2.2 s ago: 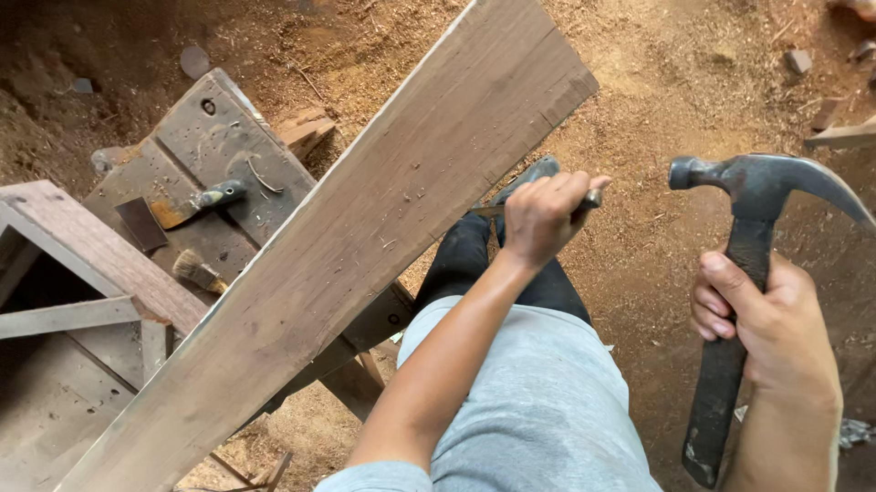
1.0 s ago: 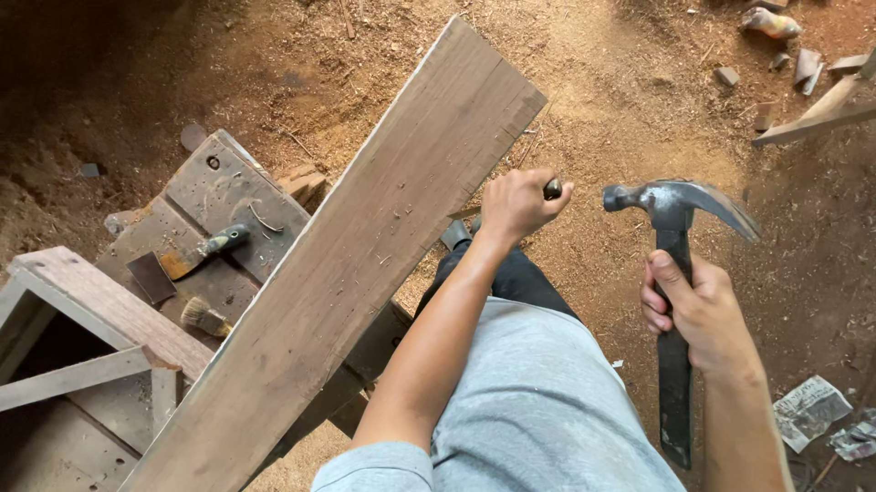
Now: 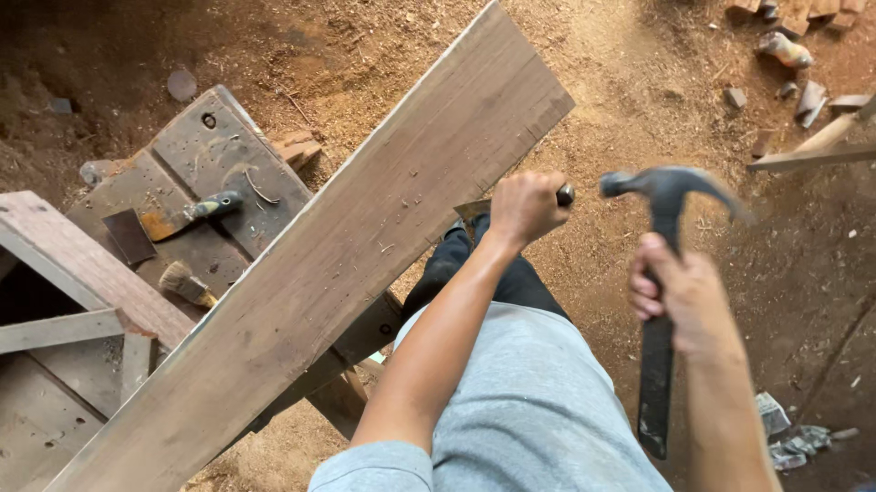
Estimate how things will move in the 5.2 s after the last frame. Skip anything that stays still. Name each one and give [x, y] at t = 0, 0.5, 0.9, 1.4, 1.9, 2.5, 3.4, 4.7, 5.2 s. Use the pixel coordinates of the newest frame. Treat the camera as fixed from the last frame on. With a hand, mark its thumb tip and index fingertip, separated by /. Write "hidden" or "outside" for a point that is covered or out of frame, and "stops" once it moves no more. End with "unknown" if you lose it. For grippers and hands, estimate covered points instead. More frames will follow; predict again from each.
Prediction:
claw hammer with black handle: [662, 271] [629, 279] [648, 291] [675, 264] [621, 281] [651, 280] [656, 277] [645, 293] [666, 275]
chisel with dark handle: [516, 202] [507, 197] [512, 207] [509, 197] [506, 202] [500, 200] [503, 210] stops
left hand: [559, 192]/[554, 194] [579, 198]/[548, 197] [559, 197]/[555, 197] [559, 186]/[547, 191] [552, 184]/[542, 196] [550, 191]/[536, 194] [549, 189]/[537, 194] [548, 202]/[538, 201] [548, 211]/[533, 208]
right hand: [647, 246]/[643, 271] [624, 260]/[624, 282] [636, 263]/[632, 288] [656, 245]/[644, 269] [614, 262]/[617, 285] [627, 260]/[621, 283] [639, 248]/[636, 271] [621, 267]/[625, 295] [644, 256]/[637, 283]

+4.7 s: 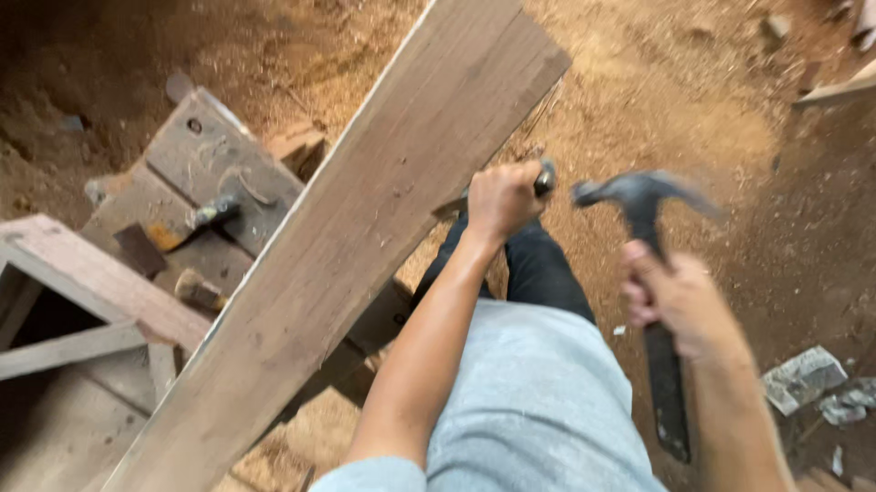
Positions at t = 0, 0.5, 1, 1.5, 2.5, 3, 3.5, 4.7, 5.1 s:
claw hammer with black handle: [653, 273] [675, 254] [622, 270] [619, 267] [679, 288] [662, 278] [679, 258] [630, 236] [622, 239]
chisel with dark handle: [494, 195] [492, 192] [496, 197] [476, 201] [473, 217] [507, 196] [505, 192] [497, 172] [492, 174]
left hand: [546, 179]/[534, 179] [547, 189]/[530, 187] [550, 183]/[543, 185] [539, 175]/[517, 183] [524, 203]/[510, 208] [554, 185]/[542, 196] [552, 175]/[540, 185] [548, 147]/[541, 152] [550, 153]/[530, 166]
right hand: [626, 247]/[632, 277] [650, 234]/[644, 264] [605, 244]/[611, 273] [606, 240]/[622, 269] [654, 272]/[656, 298] [635, 253]/[633, 272] [645, 233]/[646, 260] [621, 213]/[625, 238] [603, 218]/[612, 244]

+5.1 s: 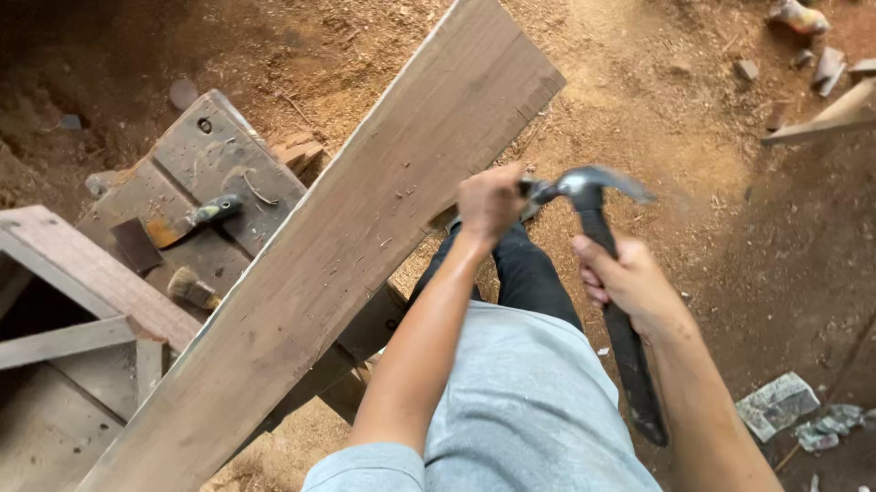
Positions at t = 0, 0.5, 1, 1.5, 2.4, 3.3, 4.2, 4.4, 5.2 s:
claw hammer with black handle: [605, 264] [664, 321] [741, 285] [801, 216] [776, 208] [740, 203] [728, 224] [785, 184] [759, 212]
chisel with dark handle: [483, 202] [500, 239] [608, 133] [601, 153] [598, 141] [593, 143] [581, 147] [585, 144] [561, 157]
left hand: [537, 184]/[519, 195] [550, 233]/[535, 237] [678, 144]/[656, 130] [660, 142]/[642, 142] [652, 137]/[636, 131] [644, 126]/[631, 126] [634, 127]/[620, 128] [638, 131]/[622, 131] [603, 139]/[590, 138]
right hand: [588, 244]/[596, 268] [642, 307]/[647, 325] [716, 275]/[718, 292] [766, 204]/[776, 225] [738, 191]/[734, 214] [731, 175]/[734, 199] [711, 195]/[719, 218] [747, 162]/[751, 185] [729, 193]/[731, 215]

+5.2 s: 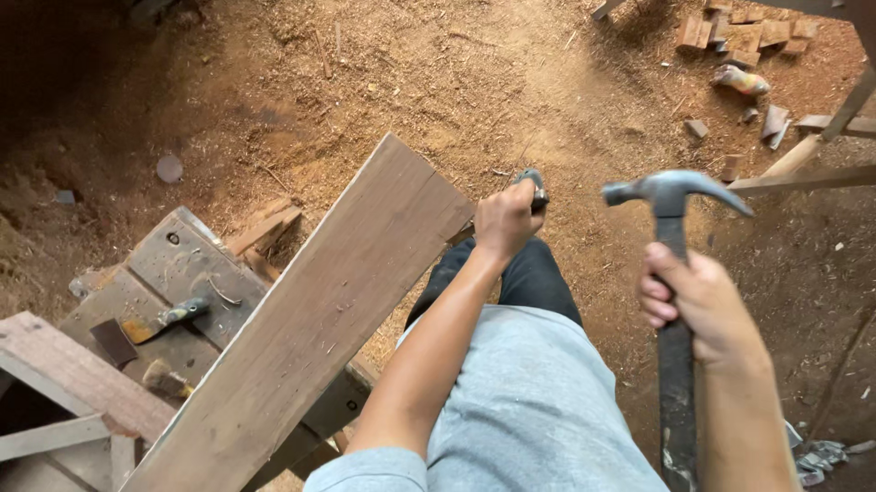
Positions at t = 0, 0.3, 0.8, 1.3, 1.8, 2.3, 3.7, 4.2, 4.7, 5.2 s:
claw hammer with black handle: [671, 280] [708, 271] [705, 279] [724, 267] [676, 276] [689, 284] [665, 252] [619, 270] [621, 295] [599, 284]
chisel with dark handle: [500, 219] [519, 205] [529, 204] [539, 204] [541, 203] [524, 206] [507, 209] [502, 209] [487, 228] [483, 223]
left hand: [538, 201]/[525, 200] [566, 189]/[551, 190] [580, 189]/[565, 188] [587, 188]/[575, 189] [586, 191]/[571, 194] [572, 193]/[559, 195] [552, 190]/[538, 191] [551, 191]/[536, 196] [522, 193]/[518, 201] [538, 200]/[518, 210]
right hand: [643, 261]/[648, 281] [686, 231]/[679, 253] [673, 253]/[678, 277] [718, 240]/[704, 264] [655, 248]/[651, 275] [680, 260]/[672, 283] [632, 237]/[634, 262] [613, 244]/[622, 267] [597, 262]/[608, 289] [574, 266]/[585, 285]

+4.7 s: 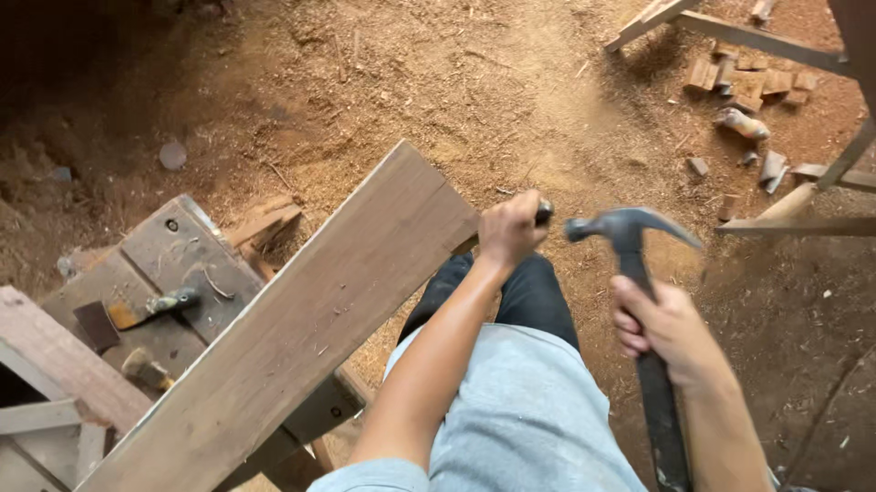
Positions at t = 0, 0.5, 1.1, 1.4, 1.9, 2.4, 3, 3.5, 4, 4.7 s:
claw hammer with black handle: [639, 306] [618, 293] [635, 298] [626, 277] [612, 271] [644, 264] [645, 280] [617, 306] [621, 286] [562, 312]
chisel with dark handle: [504, 230] [503, 223] [515, 210] [513, 209] [498, 212] [496, 215] [475, 222] [473, 232] [470, 232] [463, 231]
left hand: [542, 199]/[537, 206] [561, 207]/[539, 215] [568, 205]/[548, 200] [552, 195]/[544, 197] [542, 198]/[531, 199] [530, 194]/[524, 199] [515, 205]/[507, 206] [514, 217]/[501, 218] stops
right hand: [618, 271]/[625, 299] [594, 274]/[603, 293] [617, 277]/[628, 298] [604, 251]/[617, 278] [596, 252]/[601, 273] [619, 232]/[628, 259] [623, 258]/[624, 277] [590, 279]/[591, 304] [602, 265]/[597, 291] [550, 295]/[555, 315]

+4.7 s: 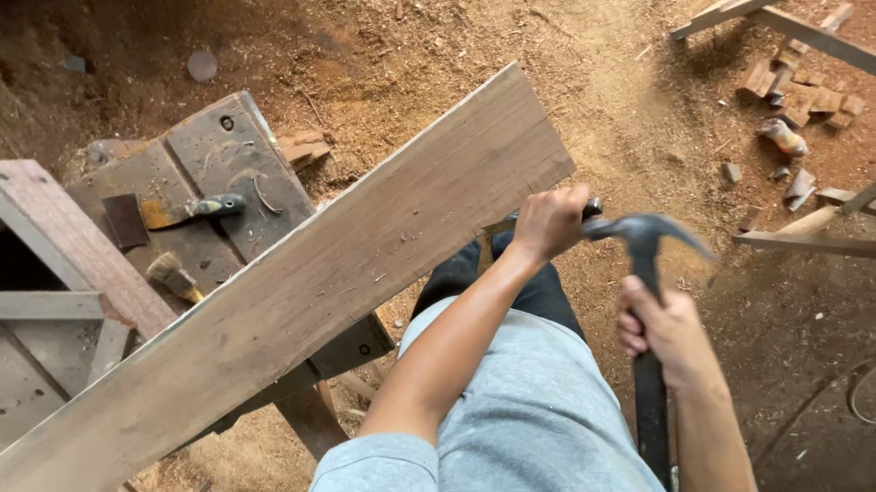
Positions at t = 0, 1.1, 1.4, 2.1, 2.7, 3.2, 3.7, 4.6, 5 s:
claw hammer with black handle: [646, 312] [706, 294] [680, 316] [623, 339] [653, 369] [658, 379] [630, 362] [558, 260] [466, 278]
chisel with dark handle: [542, 219] [533, 224] [529, 224] [505, 254] [504, 267] [503, 267] [497, 263] [400, 289] [354, 335]
left hand: [594, 209]/[579, 209] [581, 213]/[565, 211] [571, 218]/[563, 219] [554, 245]/[542, 247] [547, 261]/[536, 264] [547, 256]/[536, 261] [541, 251]/[529, 256] [404, 270]/[398, 270] [359, 317]/[347, 313]
right hand: [638, 293]/[636, 314] [679, 272]/[668, 290] [655, 295]/[651, 314] [615, 320]/[618, 347] [630, 357]/[628, 376] [632, 354]/[625, 374] [614, 351]/[612, 367] [558, 289]/[570, 271] [483, 303]/[483, 267]

